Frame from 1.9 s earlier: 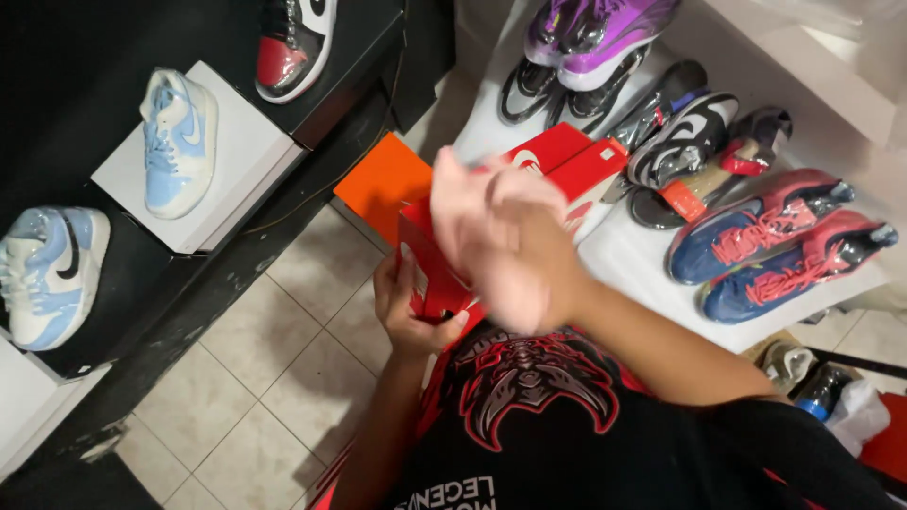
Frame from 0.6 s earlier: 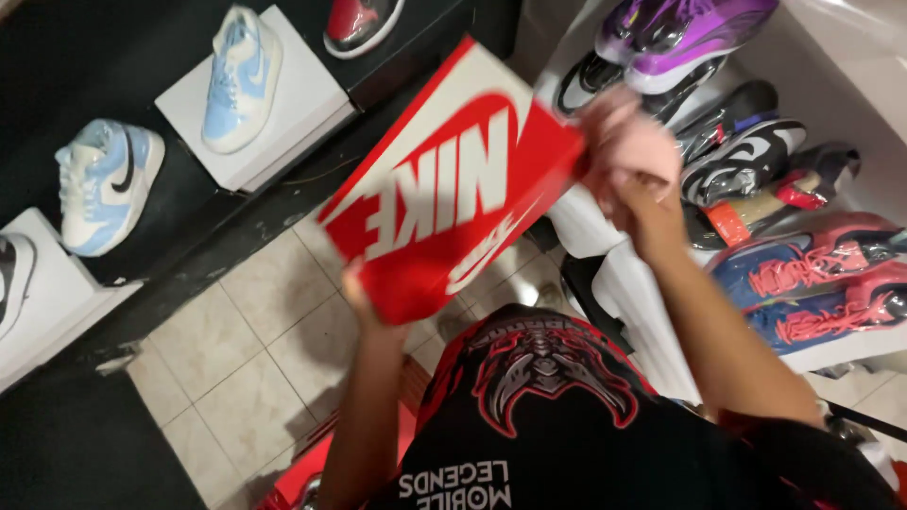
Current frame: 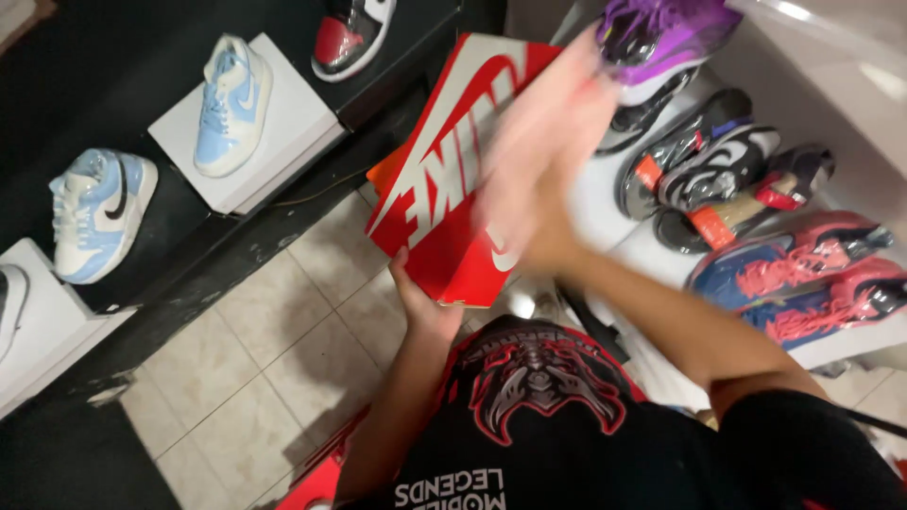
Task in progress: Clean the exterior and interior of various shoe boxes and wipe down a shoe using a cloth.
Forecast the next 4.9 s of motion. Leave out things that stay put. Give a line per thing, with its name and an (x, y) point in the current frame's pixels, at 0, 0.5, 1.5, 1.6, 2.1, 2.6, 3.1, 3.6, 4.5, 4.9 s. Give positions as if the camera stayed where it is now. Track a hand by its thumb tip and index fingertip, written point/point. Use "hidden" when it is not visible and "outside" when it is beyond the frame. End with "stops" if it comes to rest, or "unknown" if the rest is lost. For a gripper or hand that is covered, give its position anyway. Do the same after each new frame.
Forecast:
red Nike shoe box: (461, 167) (494, 143) (479, 135) (478, 136) (466, 137) (551, 203) (461, 172) (461, 199) (428, 180) (440, 186)
pink cloth: (546, 142) (600, 163) (547, 253) (629, 167) (558, 249) (680, 153) (563, 115) (537, 210) (525, 220) (487, 277)
left hand: (395, 233)/(428, 221) (453, 241)/(397, 222) (446, 161)/(442, 158) (446, 166)/(436, 165) (477, 192)/(409, 196) (353, 248)/(378, 208) (382, 278)/(392, 256) (451, 291)/(456, 292) (447, 254)/(431, 264) (456, 278)/(446, 275)
right hand: (510, 228)/(526, 198) (561, 161)/(558, 148) (564, 209)/(573, 187) (615, 149)/(599, 162) (583, 191)/(547, 181) (675, 163)/(643, 140) (565, 81)/(572, 91) (525, 209)/(523, 195) (544, 213)/(542, 224) (479, 235)/(483, 237)

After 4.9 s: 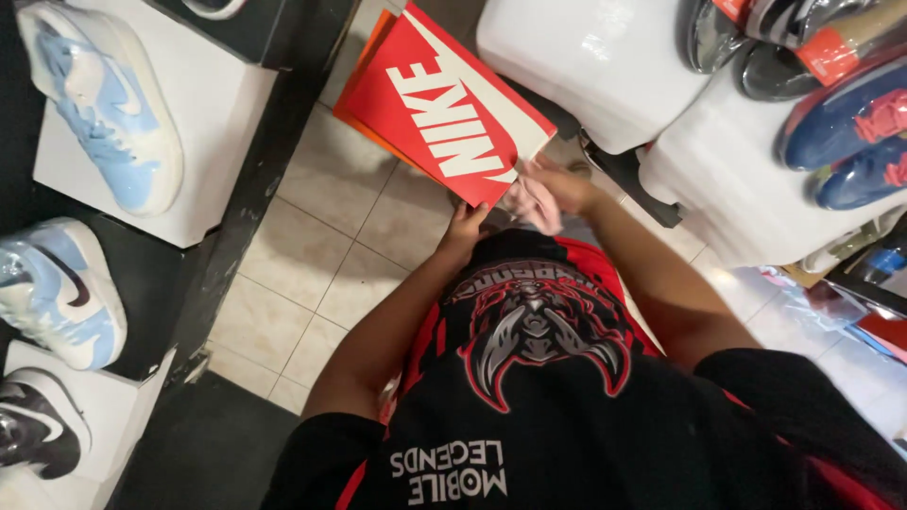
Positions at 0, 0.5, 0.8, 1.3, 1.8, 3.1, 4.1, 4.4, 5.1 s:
pink cloth: (533, 201) (527, 192) (526, 188) (525, 192) (539, 195) (862, 139) (779, 115) (785, 132) outside
black and white Nike sneaker: (801, 17) (801, 17) (801, 17) (801, 17) hidden outside (791, 62) (721, 79) (905, 324)
left hand: (490, 200)/(473, 193) (389, 74)/(359, 56) (376, 84)/(358, 79) (376, 90)/(354, 83) (371, 87)/(352, 80) outside (677, 39)/(672, 33) (662, 62)/(655, 31) (825, 234)/outside
right hand: (513, 157)/(512, 145) (515, 147)/(509, 148) (511, 147)/(505, 148) (504, 145)/(510, 148) (522, 167)/(532, 168) outside/(885, 90) (767, 136)/(791, 78) (677, 219)/(733, 158) outside

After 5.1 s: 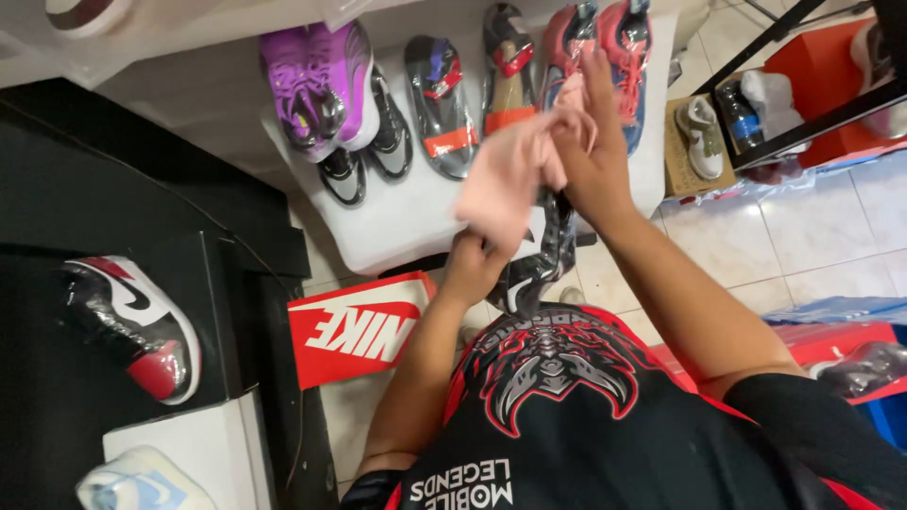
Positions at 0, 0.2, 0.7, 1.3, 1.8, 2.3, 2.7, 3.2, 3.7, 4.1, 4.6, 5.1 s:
pink cloth: (519, 170) (530, 126) (645, 68) (557, 113) (521, 102) (516, 94) (529, 158) (600, 94) (684, 119) (647, 128) (714, 85) (744, 163)
black and white Nike sneaker: (536, 255) (544, 224) (625, 198) (584, 231) (561, 234) (567, 232) (470, 105) (608, 208) (662, 98) (729, 159) (709, 185) (718, 161)
left hand: (515, 234)/(524, 158) (507, 206)/(496, 185) (593, 202)/(568, 164) (534, 191)/(521, 162) (492, 172)/(478, 147) (490, 179)/(476, 151) (481, 178)/(477, 149) (568, 181)/(556, 151) (596, 167)/(595, 137) (656, 199)/(655, 153) (630, 209)/(636, 173) (629, 163)/(639, 147)
right hand: (549, 130)/(574, 63) (601, 132)/(590, 107) (617, 136)/(614, 83) (591, 189)/(570, 138) (536, 188)/(512, 137) (556, 173)/(532, 119) (552, 249)/(549, 220) (627, 167)/(625, 113) (650, 172)/(668, 129) (732, 129)/(721, 103) (754, 77)/(737, 88) (730, 118)/(697, 116)

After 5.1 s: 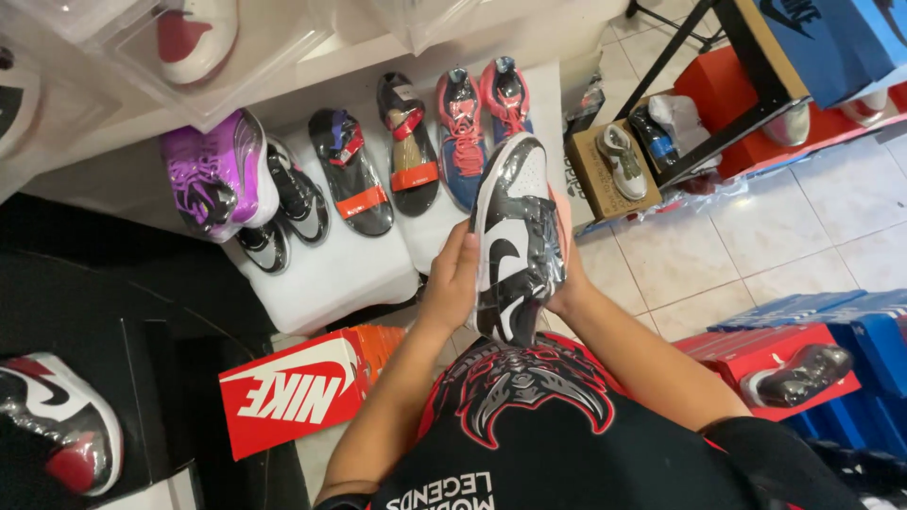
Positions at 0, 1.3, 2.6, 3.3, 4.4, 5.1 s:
pink cloth: (563, 227) (514, 177) (574, 180) (567, 243) (363, 367) (376, 377)
black and white Nike sneaker: (513, 238) (486, 253) (529, 236) (529, 286) (298, 384) (298, 382)
left hand: (468, 234)/(485, 214) (485, 276)/(466, 217) (520, 293)/(501, 203) (500, 319)/(515, 244) (308, 378)/(325, 350) (303, 393)/(313, 359)
right hand: (540, 189)/(518, 187) (510, 267)/(509, 204) (562, 258)/(558, 200) (570, 243)/(542, 240) (341, 367)/(344, 362) (355, 378)/(355, 361)

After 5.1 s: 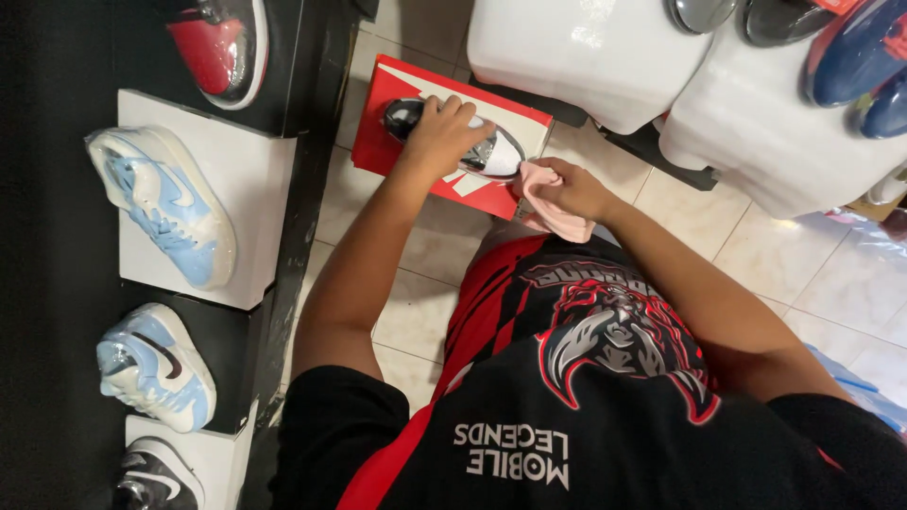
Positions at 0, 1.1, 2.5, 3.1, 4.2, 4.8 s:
pink cloth: (550, 203) (549, 228) (856, 364) (680, 366) (639, 356) (610, 400)
black and white Nike sneaker: (453, 137) (467, 152) stops
black plastic-wrapped sneaker: hidden hidden (694, 389) (694, 389) (674, 372) (644, 423)
left hand: (449, 152)/(488, 126) (477, 156)/(483, 100) (895, 356)/(895, 345) (760, 358)/(755, 354) (691, 374)/(701, 377) (666, 433)/(671, 428)
right hand: (533, 189)/(530, 165) (527, 222)/(513, 187) (870, 377)/(867, 359) (686, 382)/(677, 372) (638, 370)/(632, 358) (600, 420)/(591, 401)

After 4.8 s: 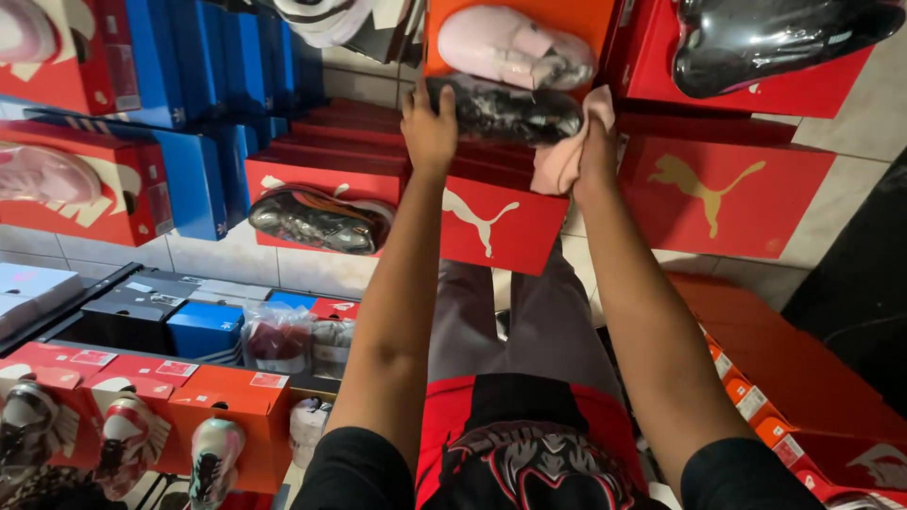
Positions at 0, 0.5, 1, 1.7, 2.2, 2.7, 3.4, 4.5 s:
pink cloth: (572, 146) (525, 258) (522, 269) (778, 268) (844, 244) (827, 207) (775, 176) (828, 170)
black plastic-wrapped sneaker: (503, 112) (499, 92) stops
red Puma shoe box with white logo: (493, 221) (493, 221) (490, 229) (741, 217) (735, 209) (734, 214) (743, 212) (751, 205)
left hand: (447, 89)/(420, 75) (449, 219)/(410, 198) (446, 220)/(417, 208) (661, 214)/(631, 185) (677, 199)/(639, 161) (674, 192)/(653, 153) (669, 187)/(646, 152) (670, 182)/(651, 147)
right hand: (596, 114)/(591, 117) (545, 251)/(560, 229) (534, 247)/(549, 234) (820, 243)/(809, 238) (838, 299)/(865, 247) (785, 194)/(835, 162) (759, 179)/(738, 169) (800, 176)/(764, 141)

